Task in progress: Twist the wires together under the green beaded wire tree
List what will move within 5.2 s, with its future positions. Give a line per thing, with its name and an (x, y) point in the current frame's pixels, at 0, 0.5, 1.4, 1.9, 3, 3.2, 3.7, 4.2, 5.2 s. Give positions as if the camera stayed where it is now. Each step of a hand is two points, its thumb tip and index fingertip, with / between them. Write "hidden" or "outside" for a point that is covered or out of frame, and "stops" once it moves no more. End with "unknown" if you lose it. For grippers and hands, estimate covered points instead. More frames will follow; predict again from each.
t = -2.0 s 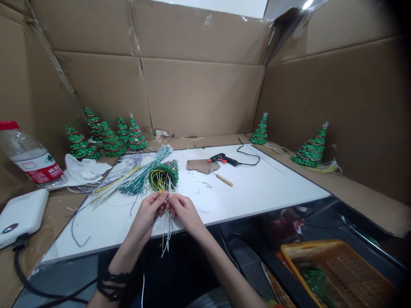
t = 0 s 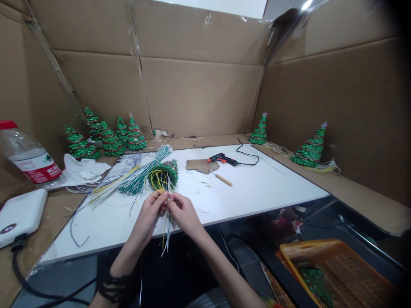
right hand: (169, 202)/(169, 209) (168, 201)/(166, 209) (168, 203)/(167, 211) (169, 199)/(170, 210) (172, 194)/(171, 205) (172, 196)/(172, 208) (177, 193)/(174, 206) (175, 194)/(175, 207) (172, 196)/(174, 201)

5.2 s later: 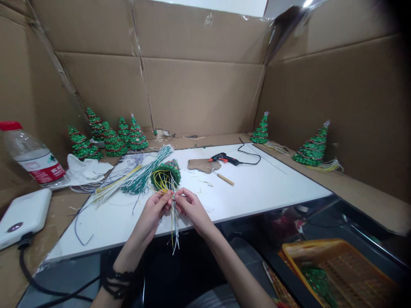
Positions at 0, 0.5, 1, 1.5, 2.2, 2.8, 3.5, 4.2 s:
left hand: (173, 192)/(173, 195) (174, 192)/(174, 198) (173, 192)/(172, 197) (173, 192)/(170, 196) stops

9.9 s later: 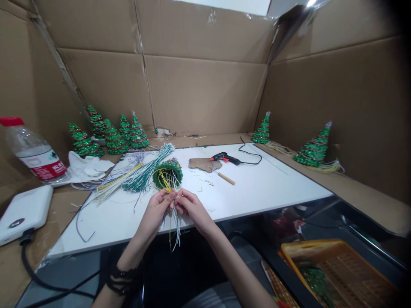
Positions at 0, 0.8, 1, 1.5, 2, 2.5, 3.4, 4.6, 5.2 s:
left hand: (176, 192)/(176, 193) (176, 191)/(173, 199) (175, 192)/(172, 201) (174, 191)/(172, 198) (171, 188)/(171, 195) (168, 187)/(168, 195) (173, 189)/(169, 202) (175, 191)/(172, 200) (178, 193)/(175, 203)
right hand: (176, 199)/(179, 204) (176, 196)/(177, 204) (175, 196)/(175, 206) (185, 188)/(187, 202) (185, 194)/(185, 197) (174, 208)/(183, 214) (184, 197)/(188, 204) (176, 197)/(181, 204) (178, 195)/(182, 202)

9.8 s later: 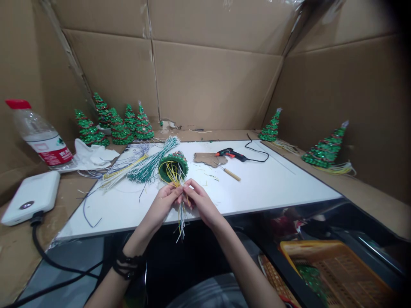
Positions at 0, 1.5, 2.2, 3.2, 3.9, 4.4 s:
left hand: (185, 186)/(181, 195) (184, 184)/(178, 198) (183, 184)/(177, 198) (175, 182)/(170, 192) (182, 184)/(176, 193) (181, 183)/(178, 190)
right hand: (184, 184)/(185, 192) (180, 181)/(183, 184) (174, 177)/(177, 178) (178, 205)/(182, 213) (175, 172)/(178, 175) (176, 179)/(176, 180)

